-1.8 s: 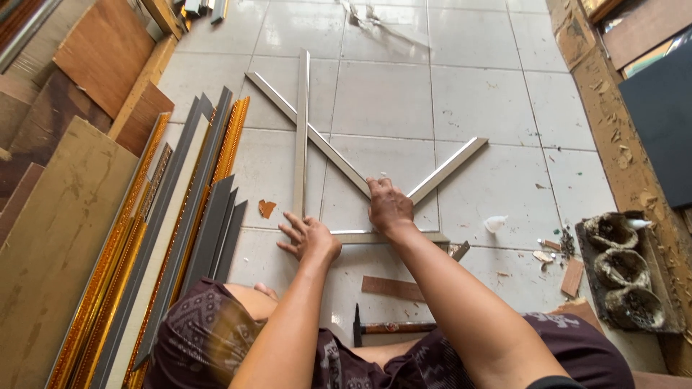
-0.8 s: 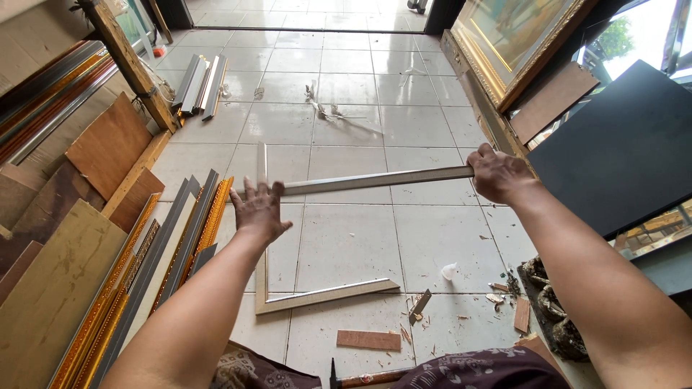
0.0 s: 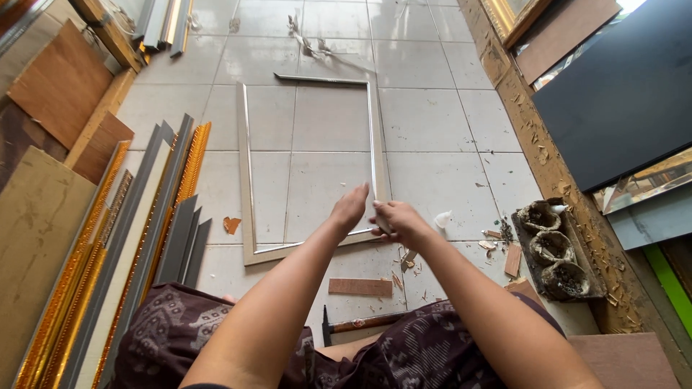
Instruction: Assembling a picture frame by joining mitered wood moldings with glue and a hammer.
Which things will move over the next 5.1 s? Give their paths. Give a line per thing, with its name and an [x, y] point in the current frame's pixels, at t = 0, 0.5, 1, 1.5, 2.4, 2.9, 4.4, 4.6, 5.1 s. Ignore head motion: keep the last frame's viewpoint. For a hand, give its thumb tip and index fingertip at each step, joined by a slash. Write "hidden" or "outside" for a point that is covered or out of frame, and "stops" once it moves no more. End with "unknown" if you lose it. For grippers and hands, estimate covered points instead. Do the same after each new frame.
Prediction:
L-shaped beige and silver frame half: [245, 184] [239, 173] [234, 170] [243, 157] [242, 158] [241, 158] [231, 163] stops
L-shaped beige and silver frame half: [377, 146] [369, 155] [359, 152] [361, 142] [360, 141] [360, 141] [356, 142] stops
left hand: [367, 182]/[365, 188] [306, 253]/[332, 247] [346, 263]/[348, 249] [348, 251]/[350, 238] [348, 247]/[347, 235] [349, 247]/[348, 236] [347, 251]/[358, 240] stops
right hand: [376, 202]/[380, 209] [374, 233]/[380, 226] [364, 238]/[369, 239] [361, 230]/[363, 245] [359, 227]/[364, 244] [357, 228]/[366, 244] [363, 246]/[358, 261] [362, 246]/[357, 261] [413, 231]/[417, 228]

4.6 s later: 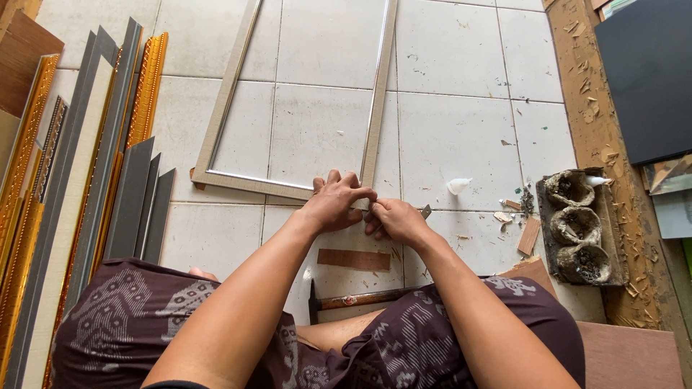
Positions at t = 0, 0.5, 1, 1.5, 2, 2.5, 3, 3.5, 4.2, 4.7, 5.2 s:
small white glue bottle: [457, 186] [457, 186] [444, 183] [385, 218] [383, 217] [382, 217] [381, 217] [387, 216] [445, 184] stops
right hand: [375, 207]/[367, 223] [432, 193]/[435, 190] [439, 180]/[435, 182] [383, 229]/[385, 222] [381, 228]/[384, 223] [380, 227]/[382, 221] [380, 227]/[382, 222] [381, 225]/[385, 221] [437, 188]/[447, 174] [377, 211]/[388, 210] [369, 206]/[384, 204]

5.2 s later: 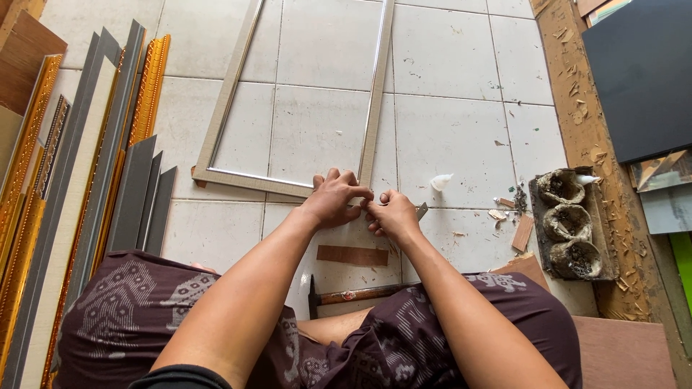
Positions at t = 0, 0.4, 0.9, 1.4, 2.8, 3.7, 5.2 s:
L-shaped beige and silver frame half: [227, 92] [228, 93] [224, 93] [235, 102] [245, 93] [285, 43] [385, 14]
L-shaped beige and silver frame half: [378, 82] [378, 83] [374, 84] [381, 95] [387, 96] [411, 110] [339, 112]
left hand: [358, 208]/[367, 202] [360, 206]/[367, 202] [364, 169]/[362, 183] [352, 209]/[354, 186] [307, 176]/[278, 183] [287, 154]/[266, 152] [285, 140]/[258, 135]
right hand: [367, 203]/[381, 201] [398, 185]/[391, 200] [409, 178]/[396, 205] [381, 216]/[375, 206] [341, 209]/[354, 199] [348, 183]/[358, 159] [396, 154]/[419, 147]

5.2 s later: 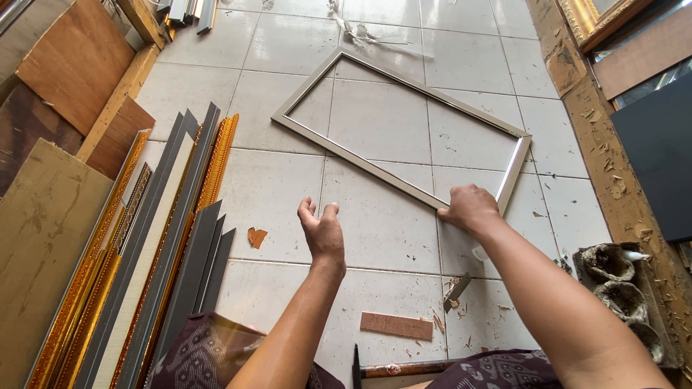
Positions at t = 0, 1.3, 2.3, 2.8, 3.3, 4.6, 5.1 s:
L-shaped beige and silver frame half: [427, 91] [411, 156] [439, 145] [437, 150] stops
L-shaped beige and silver frame half: [378, 173] [278, 176] [297, 154] [295, 156] [294, 158] [288, 158] [288, 161]
left hand: [336, 207]/[308, 200] [350, 264]/[371, 260] [398, 276]/[400, 255] [396, 270]/[397, 254] [395, 272]/[395, 257] [398, 272]/[409, 263] [400, 271]/[412, 265]
right hand: [437, 214]/[458, 207] [433, 268]/[429, 243] [419, 250]/[421, 267] [419, 240]/[409, 229] [413, 243]/[399, 235] [434, 267]/[438, 242] [480, 259]/[515, 245]

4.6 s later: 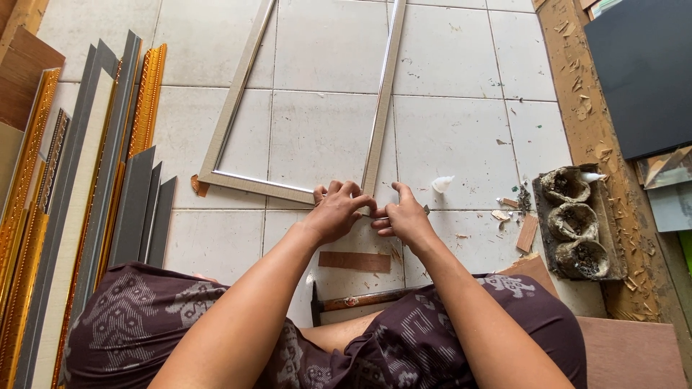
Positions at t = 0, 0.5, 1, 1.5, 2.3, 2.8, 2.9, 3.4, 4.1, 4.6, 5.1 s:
small white glue bottle: [441, 185] [441, 185] [396, 209] [384, 223] [383, 224] [382, 222] [382, 222] [383, 222] [428, 189] [443, 182] [441, 182]
right hand: [392, 208]/[397, 184] [439, 200]/[474, 185] [390, 215]/[391, 215] [382, 237]/[386, 230] [383, 235]/[384, 230] [384, 232]/[384, 226] [384, 232]/[384, 226] [386, 232]/[385, 226] [418, 198]/[418, 190] [435, 186]/[447, 170] [367, 214]/[386, 211]

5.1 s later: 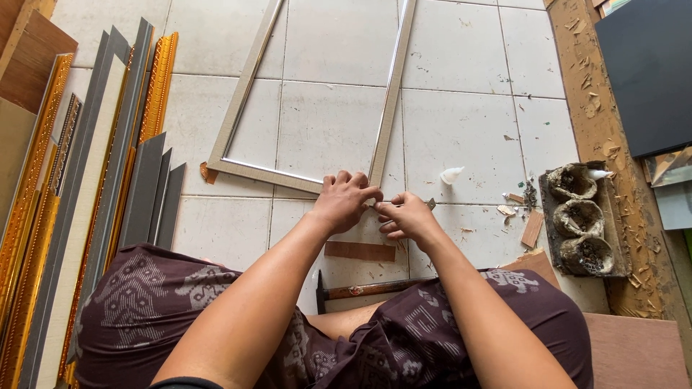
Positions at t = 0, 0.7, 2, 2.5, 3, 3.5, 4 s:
L-shaped beige and silver frame half: [395, 82] [394, 82] [401, 82] [419, 31] outside [253, 123] [251, 116]
L-shaped beige and silver frame half: [240, 89] [240, 88] [251, 82] [264, 75] [333, 81] [395, 86] [385, 78]
small white glue bottle: [450, 175] [450, 175] [455, 176] [470, 158] [449, 160] [382, 226] [374, 224]
left hand: [365, 206]/[373, 201] [365, 207]/[371, 204] [376, 169]/[363, 167] [425, 121]/[411, 134] [382, 50]/[357, 66] [326, 202]/[318, 191] [330, 202]/[320, 192]
right hand: [375, 205]/[393, 202] [375, 203]/[390, 205] [445, 173]/[449, 172] [458, 156]/[457, 150] [429, 165]/[426, 157] [371, 235]/[372, 225] [366, 232]/[368, 226]

